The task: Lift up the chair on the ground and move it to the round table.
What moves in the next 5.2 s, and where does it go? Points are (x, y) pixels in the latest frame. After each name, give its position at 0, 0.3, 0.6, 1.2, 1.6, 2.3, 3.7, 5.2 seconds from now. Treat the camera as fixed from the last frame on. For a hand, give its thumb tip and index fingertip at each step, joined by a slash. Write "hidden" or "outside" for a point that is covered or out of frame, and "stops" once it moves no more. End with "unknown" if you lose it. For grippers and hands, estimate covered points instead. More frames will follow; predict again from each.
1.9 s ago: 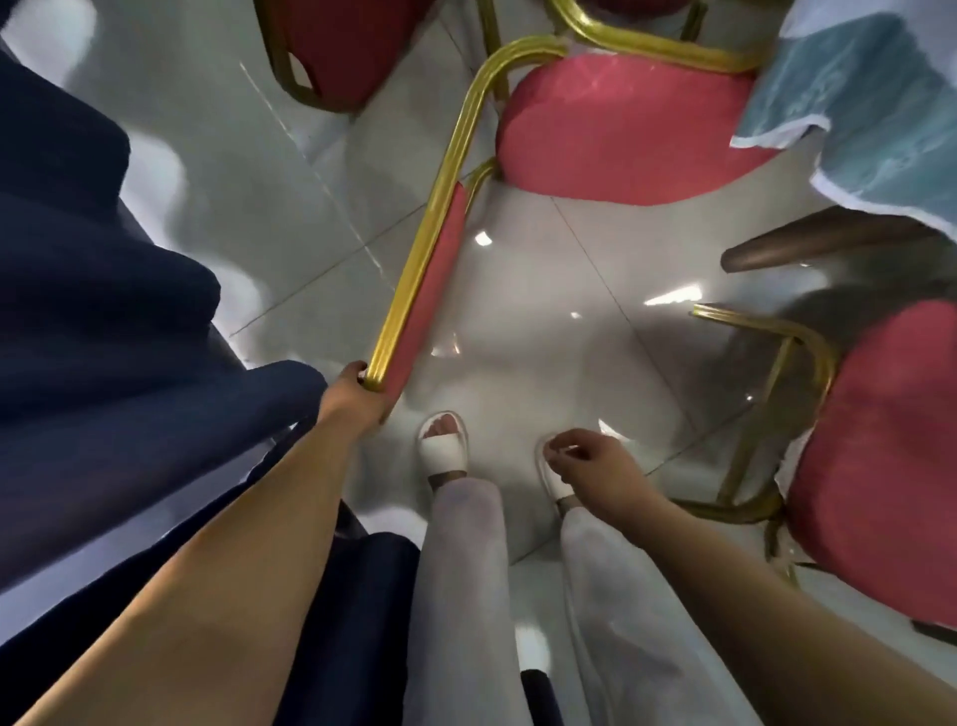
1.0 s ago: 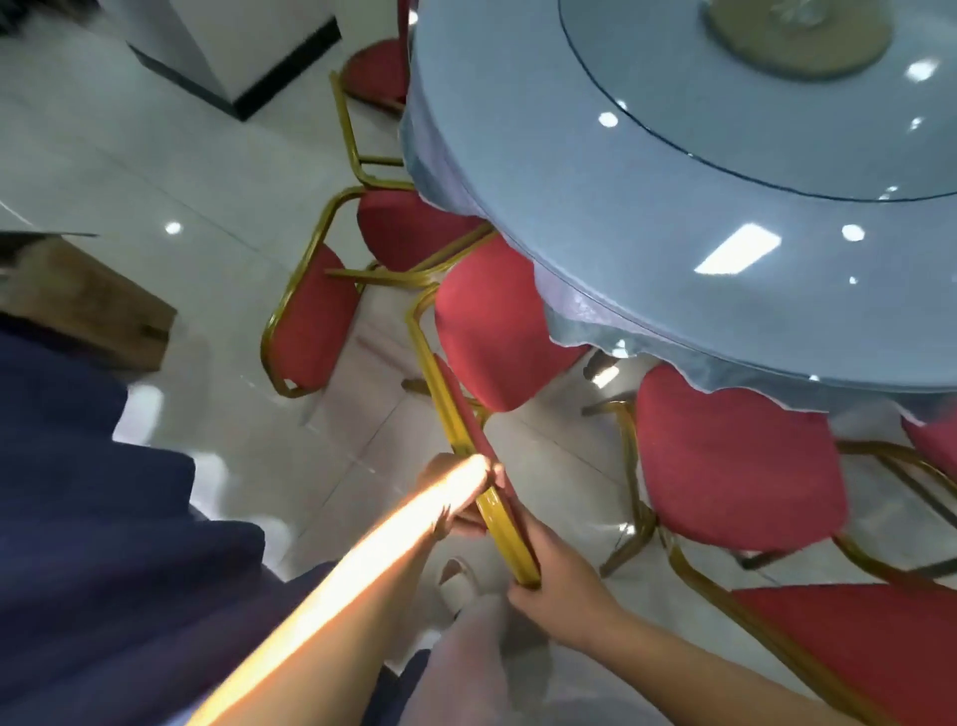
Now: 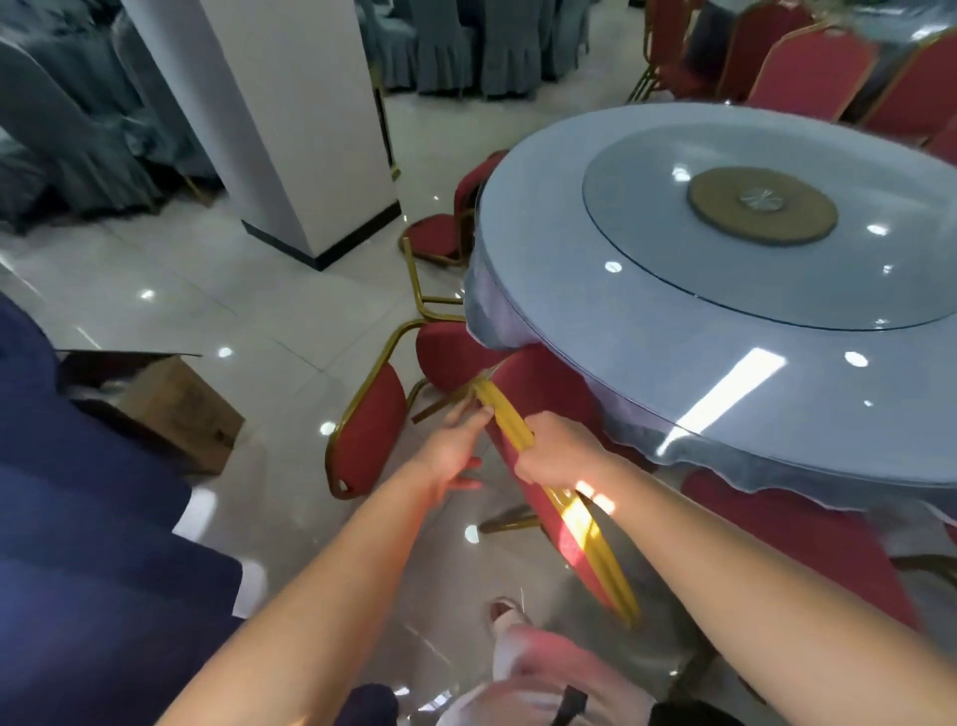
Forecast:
red chair with gold frame: (546, 434) (505, 416) (454, 365) (421, 333) (402, 311) (542, 504) stops
red chair with gold frame: (411, 382) (411, 382) (411, 382) (411, 382) (411, 382) (411, 382) (413, 324) (397, 246)
left hand: (492, 406)/(475, 396) (416, 406)/(402, 390) (317, 386)/(319, 387) (294, 329)/(300, 335) (297, 288)/(302, 296) (270, 335)/(277, 340) (323, 368)/(327, 377) (302, 189)/(330, 186)
right hand: (528, 469)/(527, 458) (462, 393)/(458, 365) (406, 310)/(400, 284) (381, 289)/(382, 281) (395, 326)/(395, 307) (303, 362)/(322, 357) (273, 413)/(327, 424) (310, 144)/(315, 146)

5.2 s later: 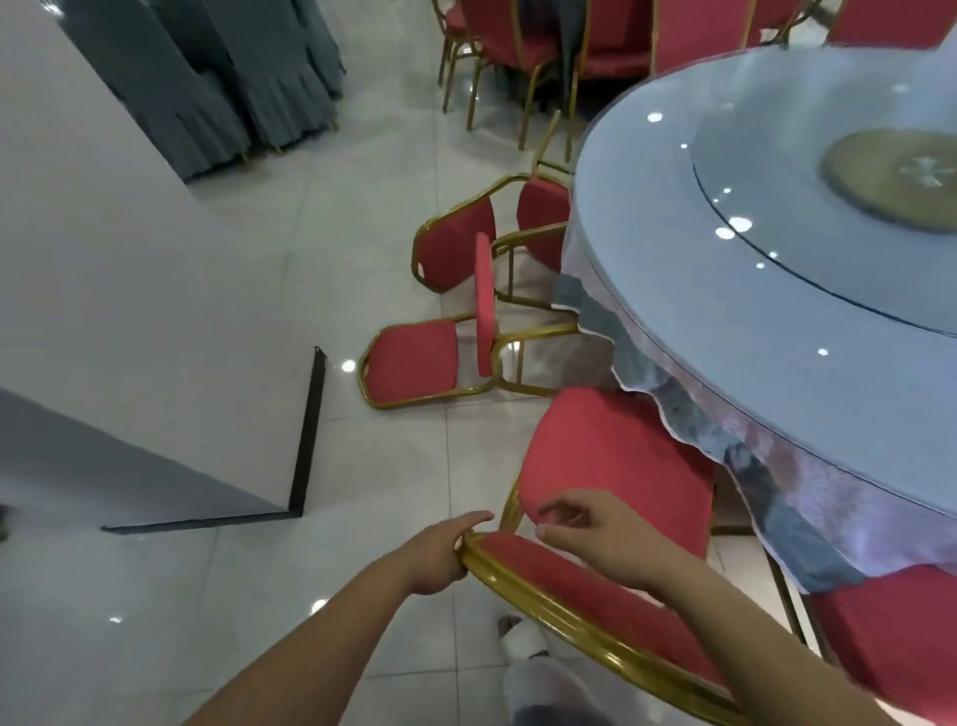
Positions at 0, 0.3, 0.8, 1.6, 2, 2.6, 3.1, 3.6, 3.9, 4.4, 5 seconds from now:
red chair with gold frame: (606, 501) (614, 472) stops
red chair with gold frame: (464, 344) (464, 344) (464, 344) (464, 344) (464, 344) (471, 327) (445, 273) (479, 258) (500, 268) (515, 247) (512, 252)
left hand: (462, 567)/(490, 514) (361, 486)/(371, 453) (273, 421)/(283, 414) (393, 318)/(398, 317) (460, 322)/(464, 337) (466, 309)/(479, 326) (435, 263)/(421, 268) (473, 242)/(454, 248) (501, 253)/(480, 255) (418, 244)/(417, 243) (399, 152)/(408, 149)
right hand: (535, 529)/(530, 517) (441, 437)/(437, 435) (354, 365)/(358, 357) (474, 277)/(487, 282) (466, 261)/(491, 268) (457, 263)/(463, 263) (452, 209)/(457, 204) (519, 225)/(517, 222) (546, 244)/(545, 243) (456, 203)/(475, 200) (458, 101)/(485, 56)

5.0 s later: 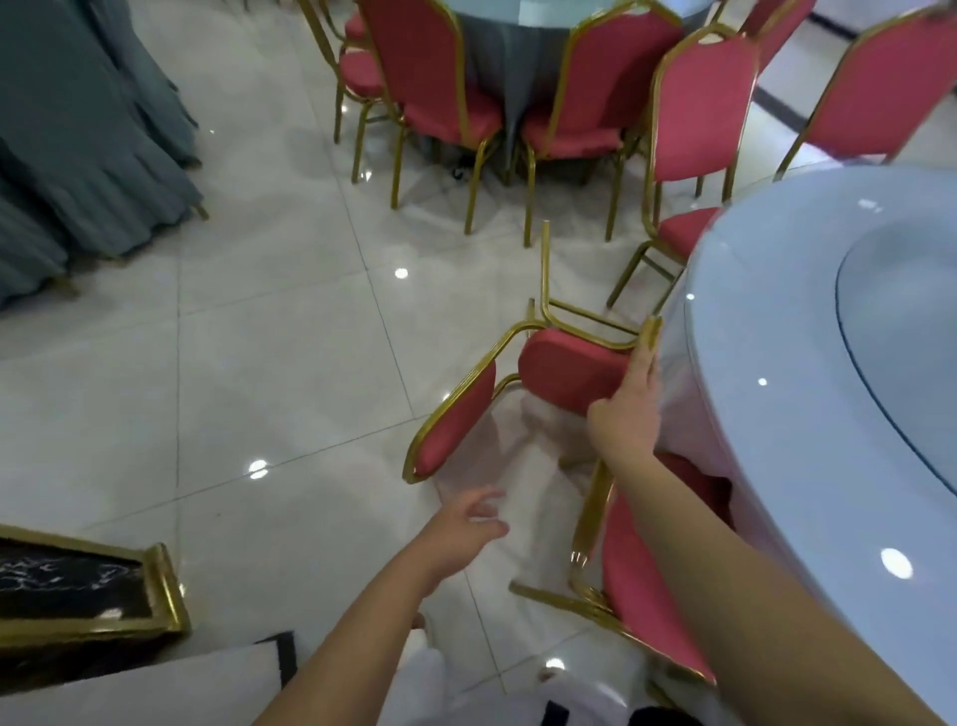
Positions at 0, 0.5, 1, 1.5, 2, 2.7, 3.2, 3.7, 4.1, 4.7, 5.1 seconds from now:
red chair with gold frame: (636, 539) (657, 583) (662, 606) stops
red chair with gold frame: (531, 377) (531, 377) (531, 377) (531, 377) (536, 375) (545, 352) (512, 312) (537, 284) (537, 299) (579, 321) (605, 328)
left hand: (507, 522)/(506, 492) (448, 439)/(457, 423) (387, 370)/(392, 369) (427, 357)/(430, 359) (456, 415)/(451, 407) (447, 353)/(453, 359) (435, 187)/(436, 197) (463, 135)/(458, 133) (494, 131)/(496, 136) (553, 155)/(553, 169) (591, 147)/(589, 169)
right hand: (601, 407)/(648, 332) (611, 436)/(598, 455) (469, 375)/(462, 373) (486, 408)/(487, 408) (433, 427)/(437, 439) (387, 390)/(431, 424) (386, 274)/(413, 256) (429, 179)/(431, 179) (447, 196)/(447, 184) (497, 220)/(494, 217) (531, 225)/(530, 218)

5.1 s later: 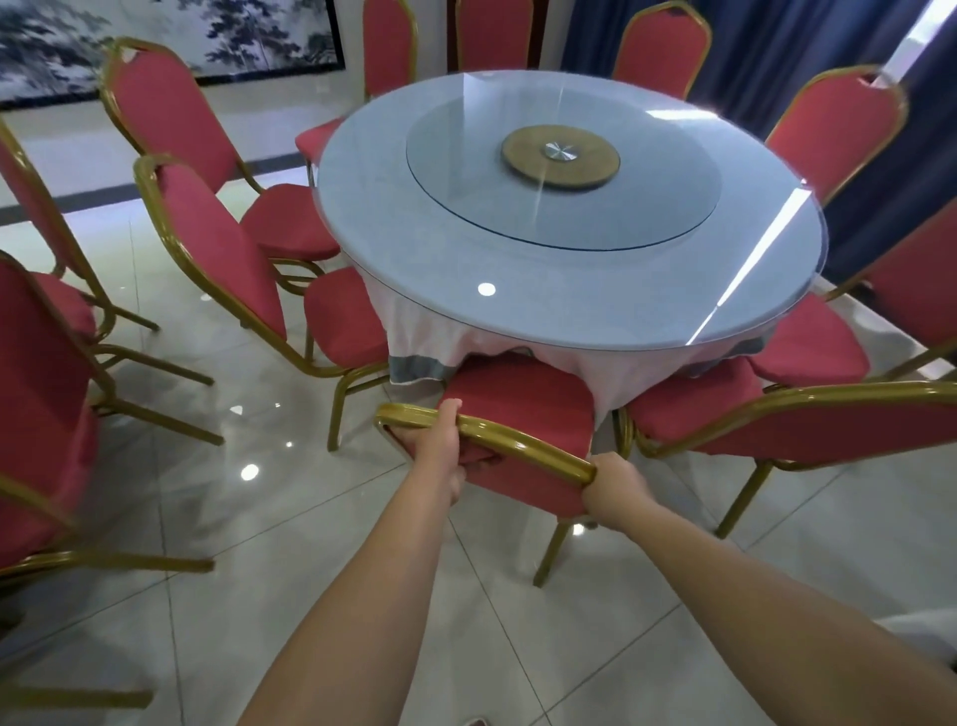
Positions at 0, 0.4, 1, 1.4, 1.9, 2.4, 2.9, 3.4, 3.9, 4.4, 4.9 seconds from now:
red chair with gold frame: (763, 419) (763, 419) (786, 422) (773, 417) (791, 403) (815, 416) (829, 459) (801, 438) (629, 507) stops
red chair with gold frame: (508, 434) (509, 421) (548, 436) stops
left hand: (466, 400)/(458, 411) (463, 382)/(440, 392) (891, 468)/(863, 403) (870, 426)/(852, 400) outside outside outside outside outside outside outside
right hand: (594, 493)/(578, 496) (594, 476)/(585, 438) outside outside outside outside outside outside outside outside outside

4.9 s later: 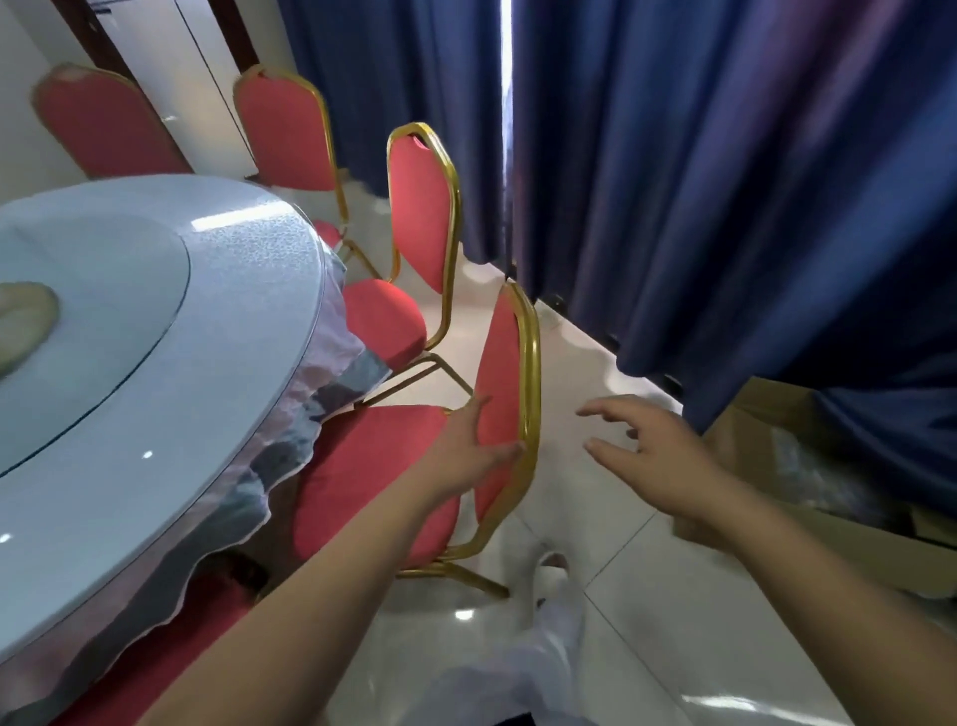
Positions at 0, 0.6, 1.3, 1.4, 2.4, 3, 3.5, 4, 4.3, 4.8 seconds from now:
red chair with gold frame: (411, 277) (411, 277) (411, 277) (411, 277) (411, 277) (411, 277) (411, 277) (398, 242) (405, 230) (439, 237)
red chair with gold frame: (426, 472) (441, 465) (438, 511) (430, 506) (406, 491) (393, 462) stops
left hand: (527, 446)/(494, 391) (551, 359)/(508, 306) (533, 545)/(524, 493) (518, 550)/(508, 498) (491, 459)/(451, 451) (478, 247)/(449, 237) (498, 161)/(456, 160) (448, 172)/(438, 171) (448, 170)/(442, 172) (496, 170)/(480, 167)
right hand: (583, 438)/(574, 408) (541, 312)/(511, 269) (561, 398)/(537, 403) (550, 399)/(526, 404) (502, 385)/(472, 386) (527, 190)/(510, 189) (531, 139)/(521, 129) (476, 117)/(457, 118) (447, 131)/(412, 119) (467, 136)/(464, 138)

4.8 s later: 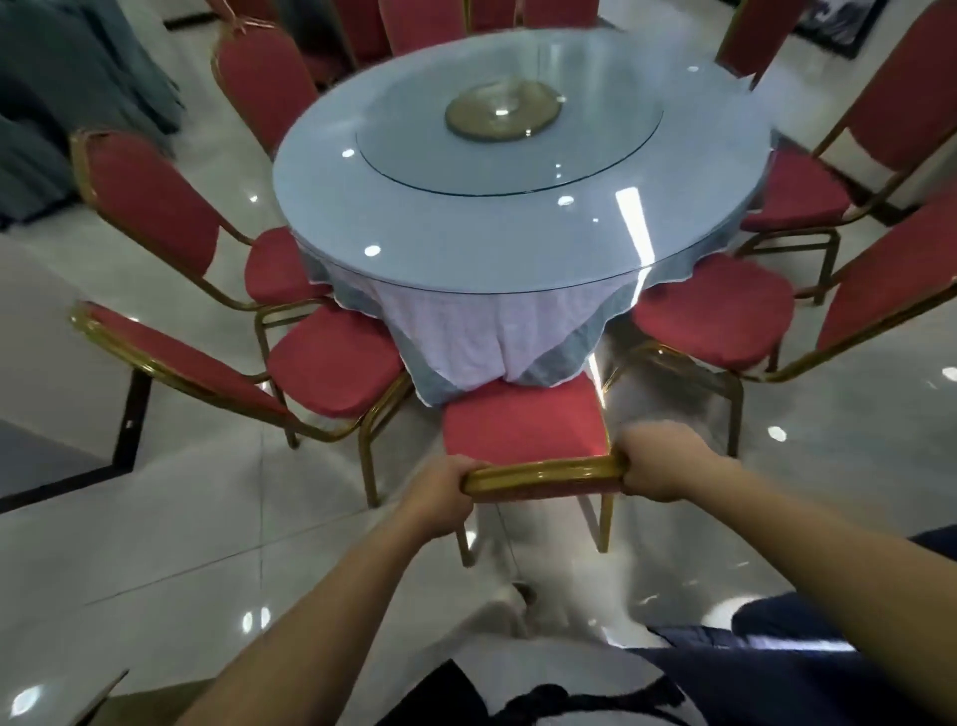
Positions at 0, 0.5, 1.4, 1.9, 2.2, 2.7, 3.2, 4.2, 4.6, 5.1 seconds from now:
red chair with gold frame: (531, 442) (539, 442) (569, 427) (569, 427) (569, 427) (569, 427) (569, 427) (569, 427) (569, 427) hidden
red chair with gold frame: (755, 314) (755, 314) (755, 314) (755, 314) (798, 301) (766, 303) (797, 342) (775, 313) (606, 377) (606, 377)
left hand: (467, 494)/(501, 472) (512, 491)/(531, 459) (859, 329)/(874, 319) outside outside outside outside outside outside outside
right hand: (618, 480)/(625, 475) (639, 474)/(634, 456) (922, 336)/(911, 351) outside outside outside outside outside outside outside

